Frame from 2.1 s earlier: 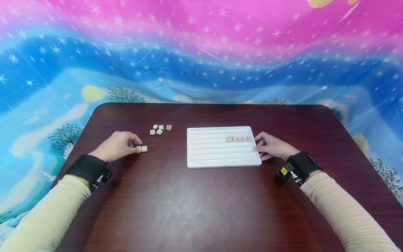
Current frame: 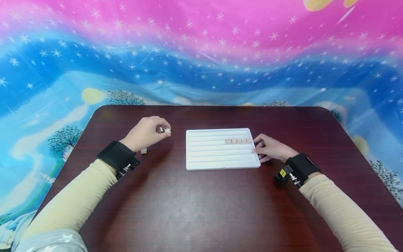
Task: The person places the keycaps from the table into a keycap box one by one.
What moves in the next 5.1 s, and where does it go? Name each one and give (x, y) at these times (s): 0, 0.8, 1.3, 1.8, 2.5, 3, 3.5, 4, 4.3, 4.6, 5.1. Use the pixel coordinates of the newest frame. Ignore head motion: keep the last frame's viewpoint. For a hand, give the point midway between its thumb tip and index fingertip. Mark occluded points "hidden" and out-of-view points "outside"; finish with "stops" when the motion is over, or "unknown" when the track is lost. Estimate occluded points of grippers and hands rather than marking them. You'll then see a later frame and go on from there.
beige keycap: (167, 131) (192, 133) (202, 135) (213, 137) (221, 139) (224, 142) stops
left hand: (171, 133) (196, 135) (206, 136) (217, 138) (224, 140) (225, 141) (227, 141) stops

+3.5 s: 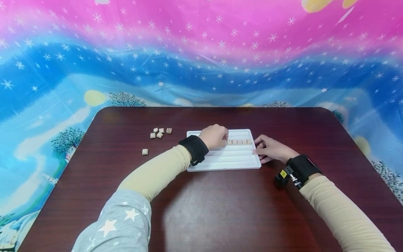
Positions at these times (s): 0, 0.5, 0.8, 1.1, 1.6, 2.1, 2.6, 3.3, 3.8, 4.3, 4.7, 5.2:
beige keycap: (145, 151) (145, 151) (145, 151) (145, 151) (145, 151) (145, 151) hidden hidden hidden (146, 151) (147, 151) (156, 150)
left hand: (227, 142) (228, 141) (228, 141) (228, 141) (228, 140) (224, 136) (205, 130) (166, 140) (155, 151) (149, 152) (150, 153) (161, 152)

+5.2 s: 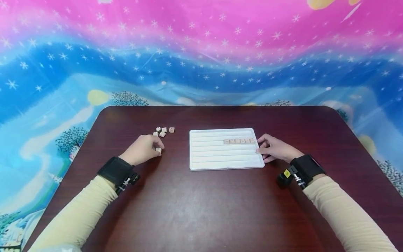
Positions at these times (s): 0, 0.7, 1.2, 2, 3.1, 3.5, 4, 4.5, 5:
beige keycap: (159, 150) (177, 146) (190, 144) (206, 137) (219, 135) (221, 141) stops
left hand: (164, 152) (181, 147) (194, 146) (211, 139) (221, 137) (224, 142) stops

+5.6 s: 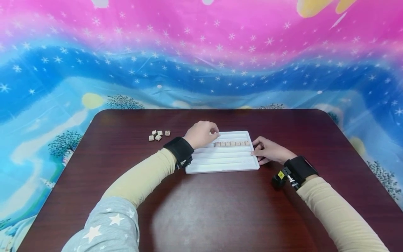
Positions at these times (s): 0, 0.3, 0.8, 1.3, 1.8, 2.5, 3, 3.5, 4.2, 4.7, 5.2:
beige keycap: (151, 138) (151, 138) (151, 138) (152, 137) (152, 137) (152, 139) (158, 138) (167, 139) (177, 138) (184, 140) (191, 141)
left hand: (221, 135) (216, 133) (190, 129) (161, 131) (154, 138) (155, 139) (161, 139) (169, 139) (180, 139) (187, 140) (195, 141)

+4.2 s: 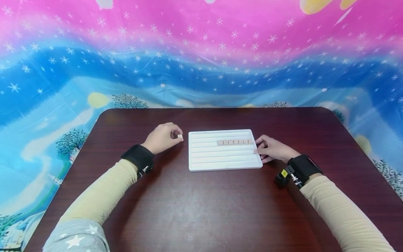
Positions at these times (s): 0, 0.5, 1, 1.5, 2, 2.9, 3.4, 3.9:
beige keycap: (180, 137) (187, 138) (194, 139) (202, 138) (209, 138) (215, 142) stops
left hand: (183, 138) (191, 139) (198, 140) (206, 138) (212, 140) (217, 144) stops

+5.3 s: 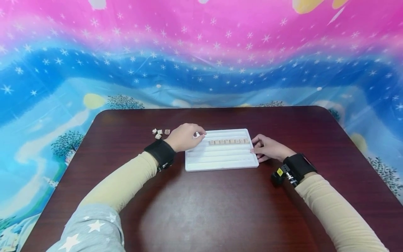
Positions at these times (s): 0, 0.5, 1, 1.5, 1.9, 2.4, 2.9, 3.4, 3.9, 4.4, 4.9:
beige keycap: (158, 136) (158, 136) (158, 136) (158, 136) (159, 137) (163, 136) (172, 135) (180, 136) (188, 140) (195, 140) (203, 140)
left hand: (207, 135) (183, 133) (166, 135) (161, 135) (163, 136) (165, 136) (176, 137) (183, 137) (191, 141) (198, 141) (206, 141)

